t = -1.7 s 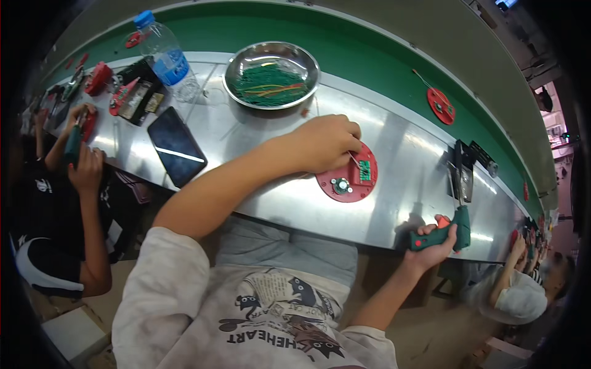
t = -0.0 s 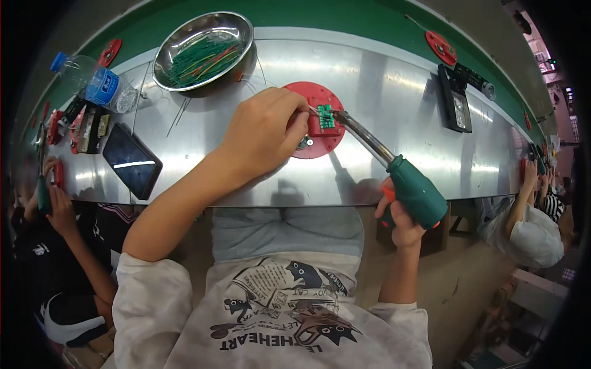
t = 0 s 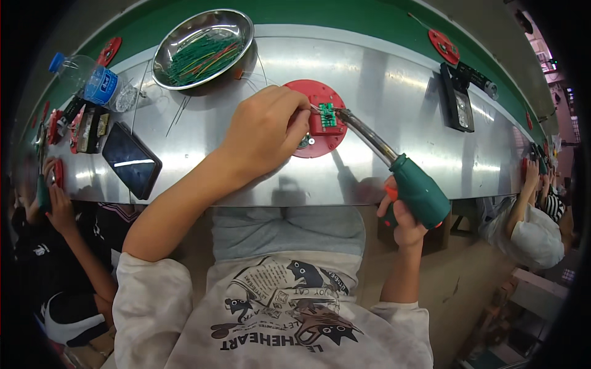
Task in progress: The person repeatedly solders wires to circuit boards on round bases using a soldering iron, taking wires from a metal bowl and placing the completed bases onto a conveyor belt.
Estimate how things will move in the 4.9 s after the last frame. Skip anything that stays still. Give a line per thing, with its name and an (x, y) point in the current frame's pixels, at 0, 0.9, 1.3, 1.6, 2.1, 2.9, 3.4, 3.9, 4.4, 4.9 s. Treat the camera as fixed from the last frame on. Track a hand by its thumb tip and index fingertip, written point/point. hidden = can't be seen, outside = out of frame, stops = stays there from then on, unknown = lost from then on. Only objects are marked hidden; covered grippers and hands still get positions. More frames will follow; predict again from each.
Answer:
green soldering gun: (413, 185) (422, 174) (425, 180) (423, 181) (418, 182) (430, 181) (437, 175) (460, 169) (464, 174) (458, 163)
round red base with circuit board: (309, 118) (309, 118) (309, 118) (309, 118) (309, 118) (309, 118) (309, 118) (337, 142) (433, 33) (433, 33)
left hand: (305, 117)/(302, 110) (308, 119)/(305, 114) (305, 117)/(303, 112) (305, 117)/(305, 113) (304, 120)/(309, 112) (305, 121)/(310, 114) (303, 122)/(307, 116) (312, 164)/(331, 135) (298, 109)/(319, 65) outside
right hand: (395, 203)/(392, 171) (411, 193)/(398, 179) (410, 199)/(398, 175) (408, 200)/(398, 176) (400, 202)/(396, 171) (416, 200)/(403, 177) (427, 193)/(410, 173) (452, 179)/(436, 164) (458, 179)/(439, 170) (451, 165)/(438, 159)

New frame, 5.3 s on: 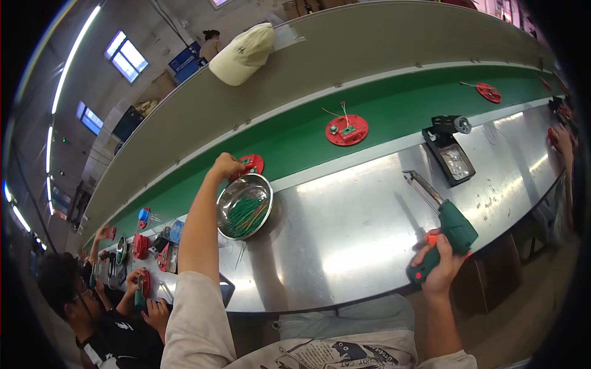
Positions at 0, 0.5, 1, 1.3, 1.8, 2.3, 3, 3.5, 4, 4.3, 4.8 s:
green soldering gun: (453, 226) (466, 223) (465, 225) (467, 224) (464, 223) (459, 225) (409, 269) (410, 265) (423, 249) (431, 237) (425, 260)
round red base with circuit board: (248, 167) (299, 161) (318, 253) stops
thin green wire: hidden hidden hidden hidden (248, 186) (258, 188) (323, 248) stops
left hand: (244, 168)/(237, 169) (292, 148)/(297, 123) (277, 198)/(274, 186) (252, 195)/(250, 191) (243, 184)/(247, 180) (256, 185)/(255, 181) (315, 256)/(314, 249) (317, 258)/(316, 251) (316, 260)/(313, 255) (317, 260)/(314, 257) (314, 262)/(316, 249)
right hand: (444, 235)/(436, 232) (458, 226)/(446, 225) (458, 227)/(443, 228) (460, 226)/(446, 224) (454, 227)/(444, 225) (448, 234)/(438, 228) (396, 289)/(395, 263) (400, 286)/(396, 269) (416, 268)/(407, 261) (429, 253)/(415, 248) (413, 282)/(409, 256)

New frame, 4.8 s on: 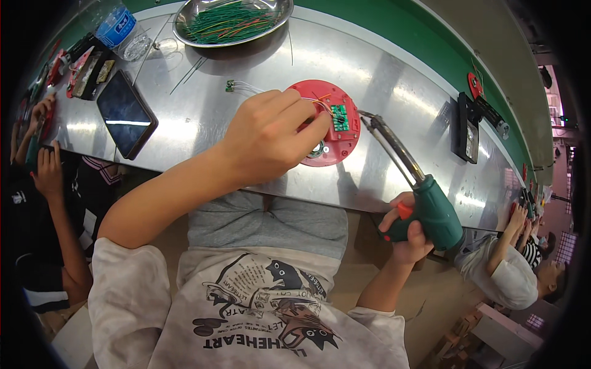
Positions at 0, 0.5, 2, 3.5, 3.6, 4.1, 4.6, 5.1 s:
green soldering gun: (434, 209) (425, 213) (428, 203) (471, 197) (471, 193) (467, 190) (468, 190) (463, 193)
left hand: (305, 131)/(325, 116) (309, 132)/(323, 118) (309, 140)/(324, 122) (378, 206)/(389, 190) (401, 364)/(465, 308) outside/(470, 345) outside/(460, 331) (348, 208)/(379, 190)
right hand: (417, 226)/(412, 191) (403, 227)/(401, 195) (411, 221)/(407, 192) (465, 196)/(450, 187) (455, 185)/(438, 177) (464, 188)/(452, 178) (462, 185)/(451, 173) (455, 196)/(441, 179)

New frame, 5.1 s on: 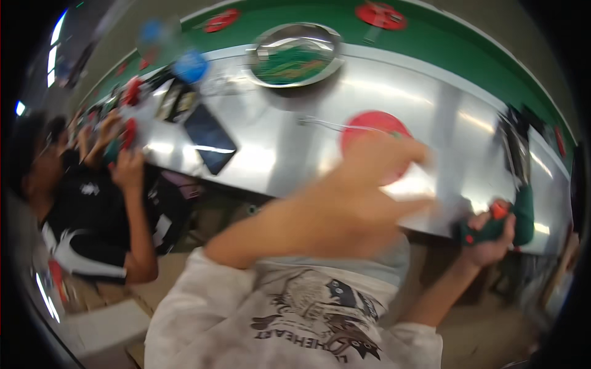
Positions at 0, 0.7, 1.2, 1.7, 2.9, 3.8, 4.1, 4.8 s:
green soldering gun: (520, 217) (525, 231) (520, 225) (522, 220) (525, 207) (523, 205) (522, 211) (468, 219)
round red base with circuit board: (376, 141) (475, 109) (524, 96) stops
round red base with circuit board: (380, 15) (380, 15) (394, 22) (388, 107) (397, 134) (389, 130) stops
thin green wire: hidden hidden hidden hidden hidden hidden (374, 57) (392, 126)
left hand: (398, 223)/(424, 205) (462, 105)/(464, 82) (407, 20)/(389, 13) (408, 93)/(417, 80) (399, 118)/(410, 113) (332, 41)/(331, 38) (367, 54)/(369, 50) (381, 126)/(383, 121)
right hand: (513, 220)/(499, 203) (514, 231)/(510, 212) (511, 227)/(501, 209) (513, 218)/(504, 204) (520, 209)/(508, 197) (517, 206)/(503, 198) (513, 213)/(502, 197) (448, 233)/(451, 203)

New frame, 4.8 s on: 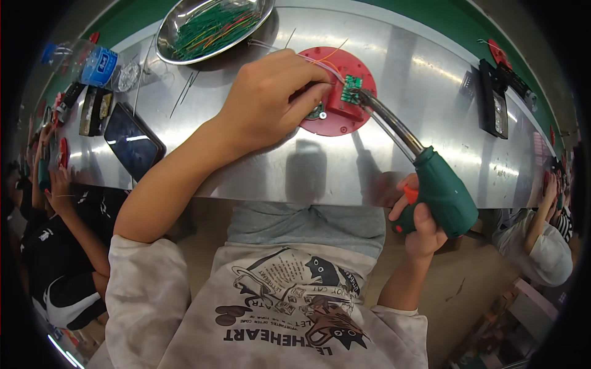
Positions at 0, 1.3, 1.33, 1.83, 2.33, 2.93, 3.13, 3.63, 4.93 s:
green soldering gun: (441, 188) (449, 187) (449, 187) (442, 190) (448, 184) (490, 180) (494, 177) (490, 192) (493, 192)
round red base with circuit board: (333, 91) (333, 91) (333, 91) (333, 91) (333, 91) (333, 91) (337, 86) (366, 24) outside
round red base with circuit board: outside outside outside outside outside outside outside outside (369, 68)
left hand: (322, 88)/(323, 80) (315, 87)/(328, 77) (314, 84)/(330, 74) (313, 95)/(328, 85) (318, 97)/(332, 86) (318, 97)/(333, 85) (318, 97)/(334, 83) (355, 36)/(365, 5) (365, 53)/(341, 52)
right hand: (420, 208)/(419, 167) (431, 206)/(422, 171) (430, 206)/(421, 171) (420, 211)/(411, 178) (427, 206)/(417, 180) (482, 193)/(460, 172) (489, 189)/(467, 170) (483, 193)/(470, 174) (486, 190)/(473, 173)

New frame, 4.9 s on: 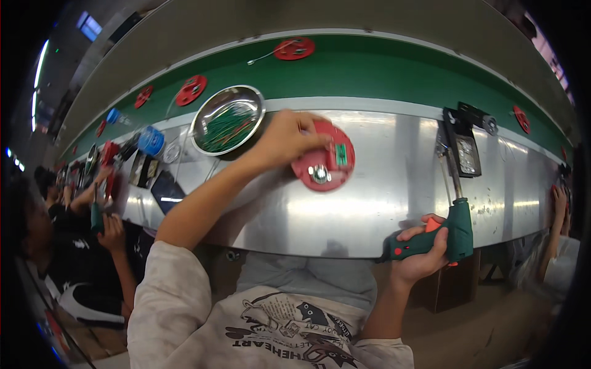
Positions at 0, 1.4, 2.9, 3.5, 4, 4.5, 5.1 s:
green soldering gun: (458, 229) (457, 224) (408, 229) (409, 233) (399, 240) (402, 233) (442, 213)
round red base with circuit board: (322, 156) (303, 186) stops
thin green wire: hidden (238, 115) (307, 181) (303, 181) (312, 182) stops
left hand: (327, 142)/(311, 145) (234, 113)/(232, 110) (296, 190)/(294, 187) (292, 187)/(291, 179) (297, 191)/(302, 182) (297, 195)/(303, 184) (298, 196)/(303, 185)
right hand: (449, 230)/(435, 218) (450, 225)/(435, 214) (391, 250)/(388, 225) (391, 252)/(394, 221) (380, 259)/(382, 230) (384, 253)/(383, 234) (436, 229)/(418, 219)

